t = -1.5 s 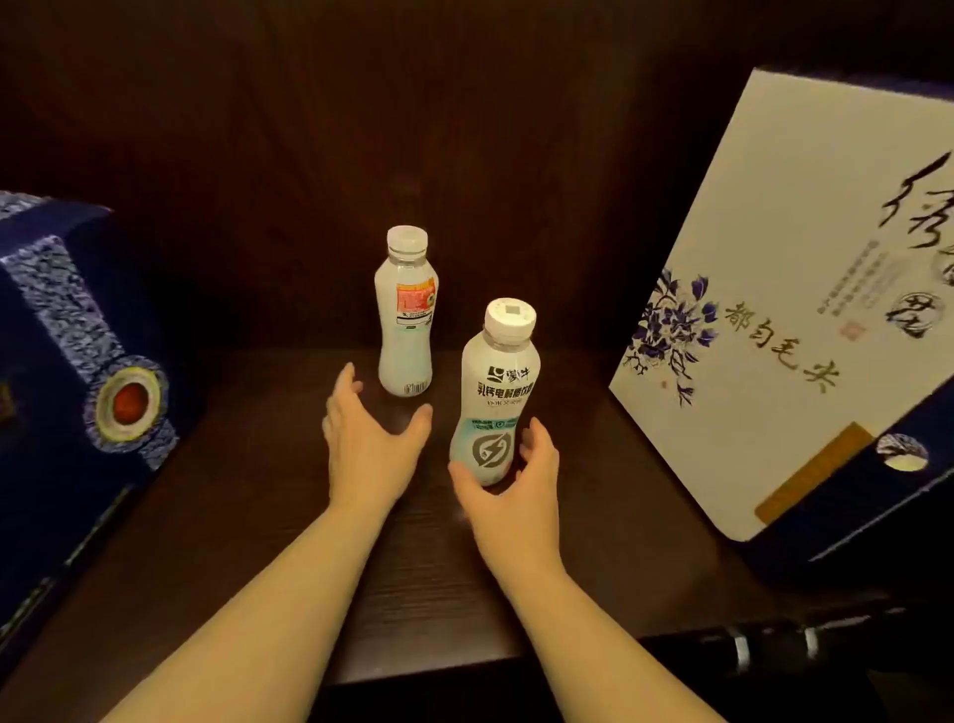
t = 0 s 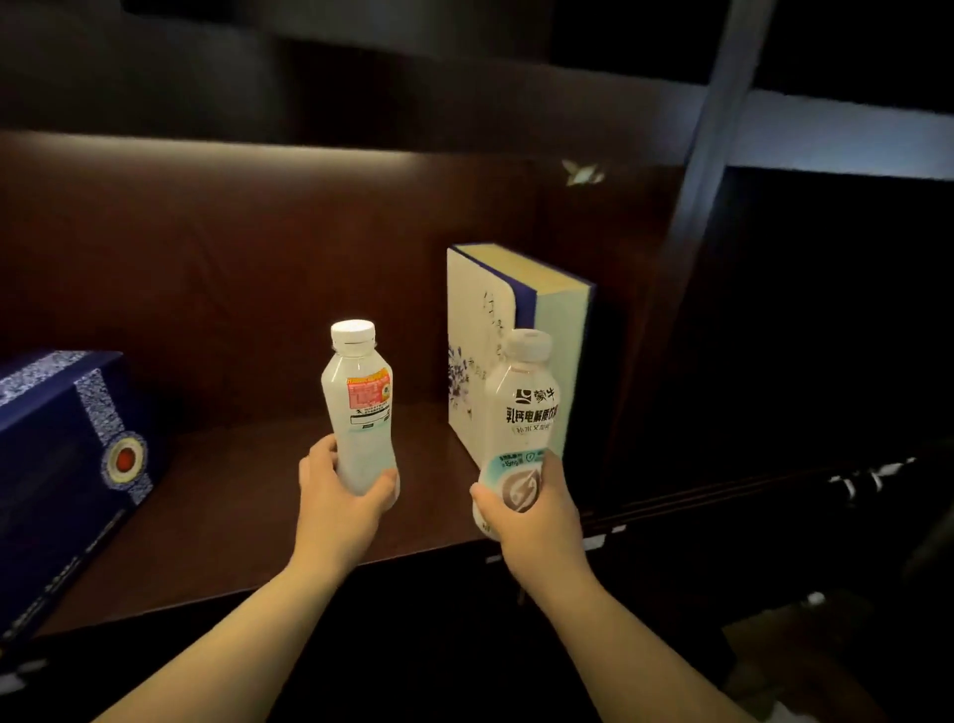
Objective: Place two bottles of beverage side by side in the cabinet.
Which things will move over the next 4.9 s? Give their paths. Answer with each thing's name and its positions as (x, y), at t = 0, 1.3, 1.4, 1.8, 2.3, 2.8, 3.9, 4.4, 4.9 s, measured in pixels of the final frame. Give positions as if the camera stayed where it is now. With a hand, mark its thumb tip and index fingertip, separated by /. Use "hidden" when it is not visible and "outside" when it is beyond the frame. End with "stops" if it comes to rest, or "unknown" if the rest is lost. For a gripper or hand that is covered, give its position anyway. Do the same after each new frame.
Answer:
white beverage bottle: (361, 413) (940, 291) (929, 287) (837, 309) (776, 349) (780, 380) (791, 380) stops
white beverage bottle: (517, 432) outside outside (947, 345) (844, 366) (835, 389) stops
left hand: (394, 471)/(350, 437) outside/(902, 314) (947, 345)/(893, 308) (854, 354)/(814, 324) (790, 381)/(754, 362) (792, 410)/(760, 391) (811, 415)/(755, 385) (809, 414)/(754, 384) (809, 416)/(764, 382)
right hand: (474, 489)/(505, 457) outside outside (904, 372)/(939, 358) (823, 392)/(839, 381) (815, 415)/(829, 401) stops

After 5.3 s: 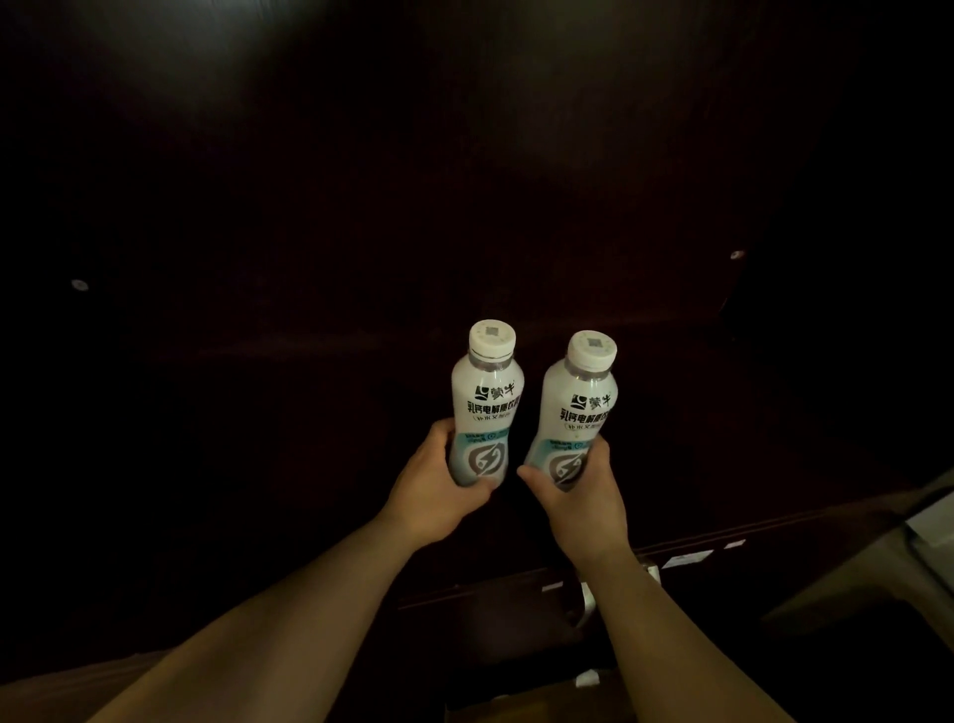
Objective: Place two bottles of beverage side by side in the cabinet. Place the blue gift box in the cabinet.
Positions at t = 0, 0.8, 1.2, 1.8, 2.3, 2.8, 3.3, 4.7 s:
white beverage bottle: (486, 407) (500, 447) (507, 451) (508, 453) (509, 455) (509, 456) (507, 456) hidden
white beverage bottle: (575, 411) (578, 438) (584, 446) (586, 449) (588, 449) (587, 449) (585, 447) hidden
left hand: (493, 484)/(463, 422) (517, 529)/(485, 461) (518, 546)/(484, 459) (508, 540)/(487, 469) (511, 546)/(489, 469) (514, 552)/(485, 465) (510, 554)/(484, 471) unknown
right hand: (519, 474)/(568, 433) (537, 519)/(562, 455) (544, 538)/(583, 451) (547, 535)/(579, 461) (550, 536)/(582, 465) (550, 539)/(585, 460) (553, 539)/(577, 461) unknown

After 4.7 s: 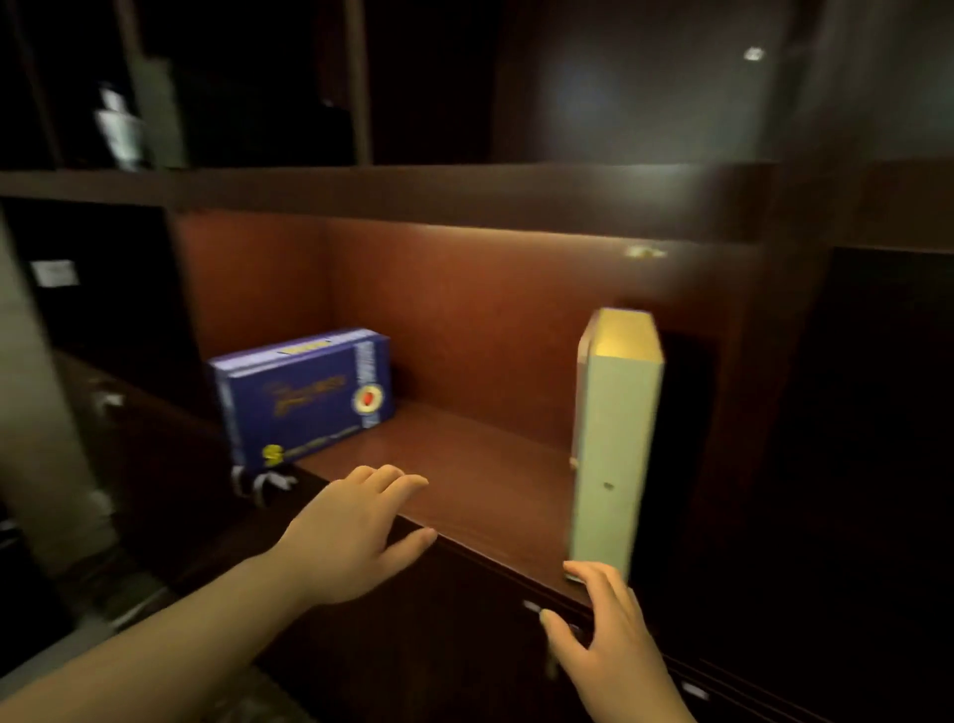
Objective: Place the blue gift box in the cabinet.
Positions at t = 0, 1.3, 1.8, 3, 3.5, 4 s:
blue gift box: (306, 400) (303, 393) (324, 401) (372, 425) (386, 432) (397, 437)
left hand: (439, 531)/(431, 479) (266, 384)/(266, 352) (271, 376)/(277, 348) (277, 350)/(286, 353) stops
right hand: (541, 609)/(556, 561) (369, 336)/(395, 337) (398, 354)/(396, 372) (399, 386)/(409, 384) stops

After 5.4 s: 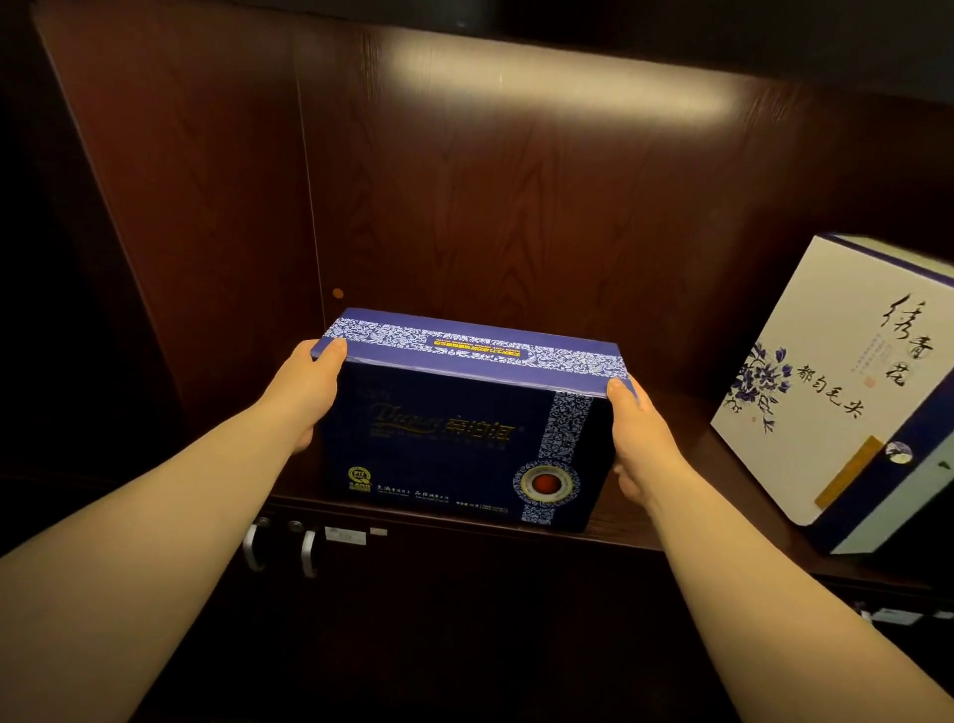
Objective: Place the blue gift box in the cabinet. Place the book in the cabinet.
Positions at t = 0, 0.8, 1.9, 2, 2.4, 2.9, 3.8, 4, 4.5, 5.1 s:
blue gift box: (464, 422) (434, 423) stops
white and blue book-shaped box: (847, 395) (847, 395) (831, 403) (829, 404) (798, 396) (784, 403) (754, 409) (755, 409) (746, 414) (729, 417)
left hand: (335, 337)/(339, 343) (539, 279)/(534, 262) (815, 250)/(806, 264) (813, 250)/(808, 261) (787, 237)/(763, 247) (765, 274)/(728, 268) (771, 312)/(706, 264) (770, 311)/(702, 263) (753, 314)/(691, 262) (636, 388)/(613, 287)
right hand: (607, 382)/(596, 370) (800, 436)/(831, 424) (920, 399)/outside (908, 402)/outside (918, 395)/outside (930, 400)/(941, 362) (882, 419)/(884, 401) (877, 422)/(876, 405) (866, 426)/(864, 409) (916, 417)/(863, 414)

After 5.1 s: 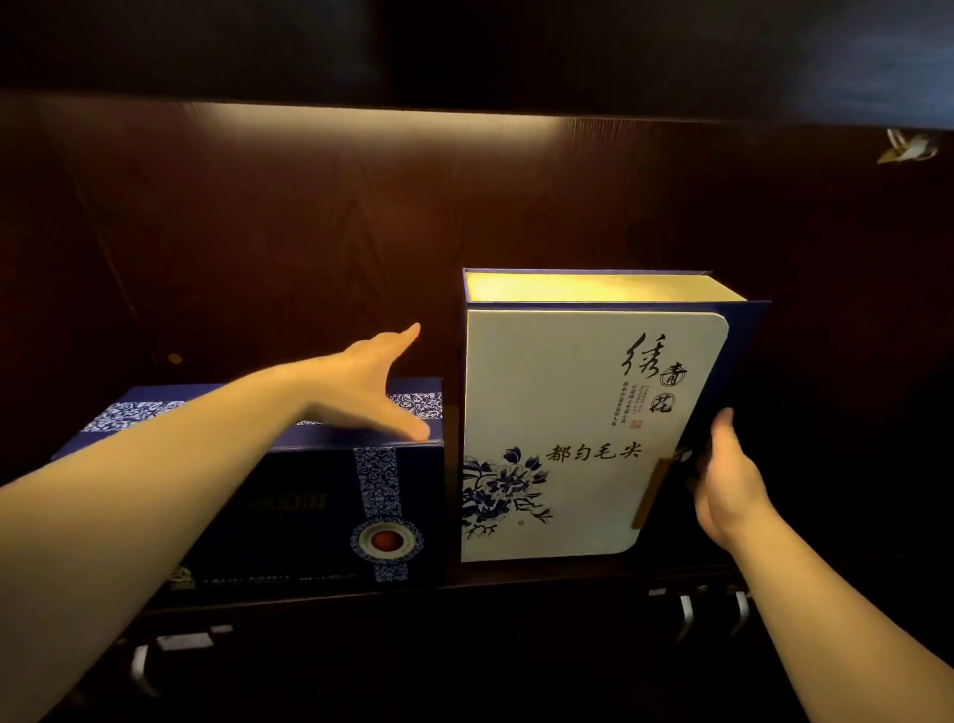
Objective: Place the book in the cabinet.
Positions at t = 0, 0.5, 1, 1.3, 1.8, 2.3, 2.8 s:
blue gift box: (276, 492) (277, 490) (290, 488) stops
left hand: (428, 434)/(417, 323) (376, 476)/(394, 370) (387, 473)/(404, 368) (387, 475)/(407, 368) (393, 475)/(408, 368) (459, 439)/(445, 321) (503, 394)/(482, 310)
right hand: (718, 408)/(687, 407) (712, 409)/(671, 412) (705, 407)/(668, 409) (712, 417)/(671, 419) (711, 411)/(675, 411) (716, 419)/(671, 418) (701, 446)/(682, 451)

